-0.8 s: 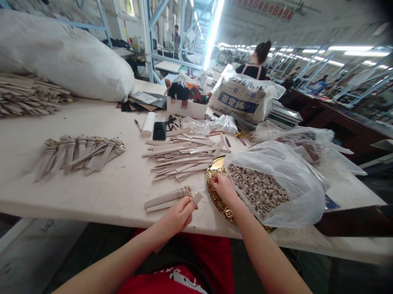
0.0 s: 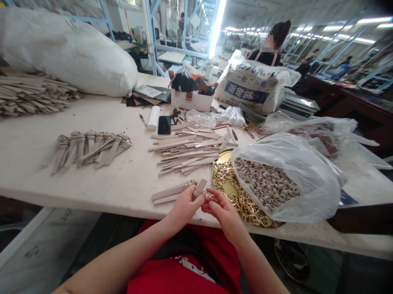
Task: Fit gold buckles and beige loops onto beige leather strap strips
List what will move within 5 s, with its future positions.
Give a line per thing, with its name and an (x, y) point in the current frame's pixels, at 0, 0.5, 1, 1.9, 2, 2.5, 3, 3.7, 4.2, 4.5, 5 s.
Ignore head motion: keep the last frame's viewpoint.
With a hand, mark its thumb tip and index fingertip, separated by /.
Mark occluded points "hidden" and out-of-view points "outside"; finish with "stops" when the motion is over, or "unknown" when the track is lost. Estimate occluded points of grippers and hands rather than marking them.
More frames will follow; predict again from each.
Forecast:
beige leather strap: (199, 190) (205, 199) (205, 207) (212, 209) (214, 207) (212, 210) (209, 206) (216, 199) (213, 203) (209, 211) (208, 208)
gold buckle: (208, 196) (210, 204) (209, 203) (204, 206) (204, 208) (204, 208) hidden hidden hidden hidden (199, 205)
small beige loop: hidden hidden hidden hidden hidden hidden hidden (241, 189) (220, 199) (213, 210) (206, 208)
left hand: (205, 195)/(204, 197) (208, 203)/(206, 210) (205, 208)/(204, 217) (206, 211)/(202, 220) (208, 213)/(201, 222) (209, 213)/(200, 222) (213, 211)/(206, 216) (216, 202)/(213, 211) (211, 206)/(207, 216) (209, 211)/(209, 220) (202, 213)/(205, 205)
right hand: (208, 202)/(208, 190) (211, 202)/(210, 199) (213, 203)/(214, 202) (209, 209)/(211, 213) (209, 209)/(209, 211) (209, 212)/(214, 219) (252, 187)/(249, 188) (240, 188)/(242, 187) (220, 199)/(220, 203) (214, 206)/(213, 205) (218, 203)/(209, 206)

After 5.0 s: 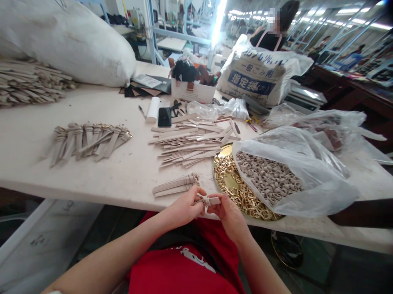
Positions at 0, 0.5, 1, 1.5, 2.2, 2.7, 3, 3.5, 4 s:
beige leather strap: (209, 201) (205, 206) (206, 211) (205, 217) (204, 218) (206, 217) (207, 217) (205, 216) (189, 188)
gold buckle: (200, 198) (212, 204) (219, 206) (220, 214) (218, 217) (221, 218) (220, 219) (213, 211) (199, 186)
bunch of buckled beige straps: (176, 185) (176, 185) (176, 185) (176, 185) (176, 185) (176, 185) (176, 185) (176, 185) (185, 182)
left hand: (202, 205)/(206, 198) (208, 208)/(203, 206) (210, 217)/(210, 213) (205, 218)/(207, 218) (208, 222)/(203, 232) (210, 222)/(203, 233) (210, 224)/(204, 234) (207, 220)/(203, 230) (185, 192)/(188, 180)
right hand: (219, 196)/(210, 199) (211, 207)/(210, 210) (212, 205)/(212, 203) (211, 214)/(210, 214) (212, 216)/(208, 216) (214, 214)/(209, 211) (213, 217)/(208, 211) (214, 214)/(208, 205) (203, 183)/(202, 178)

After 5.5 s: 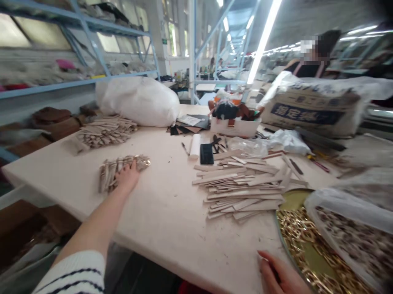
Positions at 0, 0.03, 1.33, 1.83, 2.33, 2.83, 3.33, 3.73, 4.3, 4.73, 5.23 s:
beige leather strap: hidden hidden (276, 249) outside outside (293, 292) (319, 259) (313, 261) (309, 274) (297, 259) (290, 243)
small beige loop: hidden hidden hidden hidden hidden hidden (363, 257) (332, 258) (299, 271) hidden hidden
left hand: (141, 170)/(135, 162) (140, 169)/(134, 162) (290, 262)/(273, 252) outside (316, 288)/(319, 280) (318, 281)/(318, 283) (317, 267)/(319, 277) (303, 268)/(300, 282) (305, 274)/(294, 274) (295, 259)/(289, 270) (302, 253)/(295, 257)

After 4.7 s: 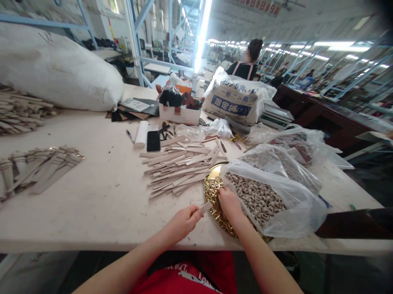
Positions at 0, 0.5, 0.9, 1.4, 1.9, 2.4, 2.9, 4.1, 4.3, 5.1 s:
beige leather strap: (204, 209) (201, 201) (200, 203) (193, 216) (204, 213) (207, 209) (207, 215) (209, 216) (208, 213) (208, 206)
gold buckle: hidden (213, 201) (207, 205) (204, 209) (207, 210) (201, 214) (204, 224) hidden hidden hidden
left hand: (202, 210)/(200, 218) (205, 204)/(203, 209) (207, 207)/(202, 212) (207, 213)/(202, 217) (204, 218)/(203, 224) (206, 216)/(202, 223) (207, 220)/(203, 228) (208, 221)/(206, 217) (208, 217)/(206, 221) (208, 210)/(206, 214)
right hand: (222, 194)/(219, 194) (215, 202)/(215, 206) (208, 207)/(209, 203) (206, 213)/(207, 209) (210, 211)/(209, 208) (208, 212)/(207, 214) (209, 215)/(208, 223) (228, 208)/(225, 209) (246, 189)/(246, 191) (218, 203)/(218, 203)

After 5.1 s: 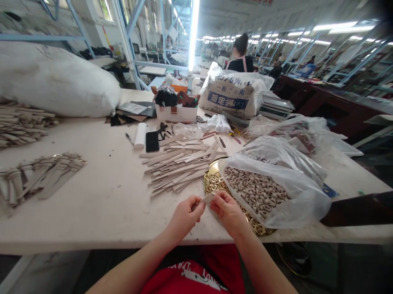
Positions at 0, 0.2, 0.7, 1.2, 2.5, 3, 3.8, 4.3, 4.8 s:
beige leather strap: (206, 200) (204, 201) (201, 211) (199, 215) (199, 231) (194, 219) (169, 213) stops
gold buckle: hidden hidden hidden (205, 217) (211, 228) (206, 221) (199, 210) stops
small beige loop: (212, 198) (210, 198) (206, 208) hidden hidden hidden (194, 210) (194, 210) hidden
beige leather strap: hidden hidden hidden hidden hidden hidden (182, 177) (183, 228) (191, 233)
left hand: (206, 204)/(205, 209) (204, 205)/(203, 211) (200, 215)/(203, 212) (199, 215)/(197, 210) (201, 233)/(203, 231) (194, 227)/(198, 217) (181, 182)/(180, 181) (198, 195)/(194, 196) (206, 216)/(207, 207)
right hand: (215, 197)/(216, 197) (212, 200)/(212, 203) (208, 208)/(207, 208) (207, 214)/(203, 214) (205, 229)/(202, 230) (199, 221)/(195, 216) (204, 216)/(202, 207) (247, 182)/(246, 181) (252, 185)/(251, 183)

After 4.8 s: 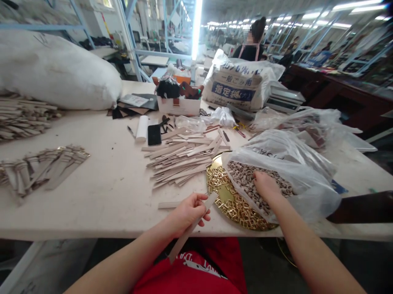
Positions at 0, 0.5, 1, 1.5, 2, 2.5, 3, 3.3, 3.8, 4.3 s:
beige leather strap: (192, 226) (214, 197) (210, 201) (211, 211) (200, 194) (200, 193) (194, 194) (194, 204) (196, 194) (197, 196)
small beige loop: hidden (226, 190) (217, 198) (208, 211) hidden hidden hidden hidden hidden hidden
gold buckle: hidden hidden hidden hidden hidden hidden (214, 181) (208, 191) (204, 199) (203, 204)
left hand: (208, 210)/(209, 200) (213, 200)/(210, 205) (206, 204)/(204, 210) (206, 216)/(204, 221) (199, 199)/(200, 205) (199, 197)/(199, 202) (200, 198)/(200, 197) (206, 190)/(203, 194) (202, 200)/(203, 201) (200, 206)/(202, 205)
right hand: (256, 179)/(255, 178) (229, 188)/(223, 185) (220, 195)/(215, 192) (210, 212)/(208, 208) (212, 189)/(211, 189) (214, 182)/(213, 184) (217, 181)/(215, 184) (210, 194)/(209, 197) (204, 206)/(203, 194) (204, 209)/(203, 198)

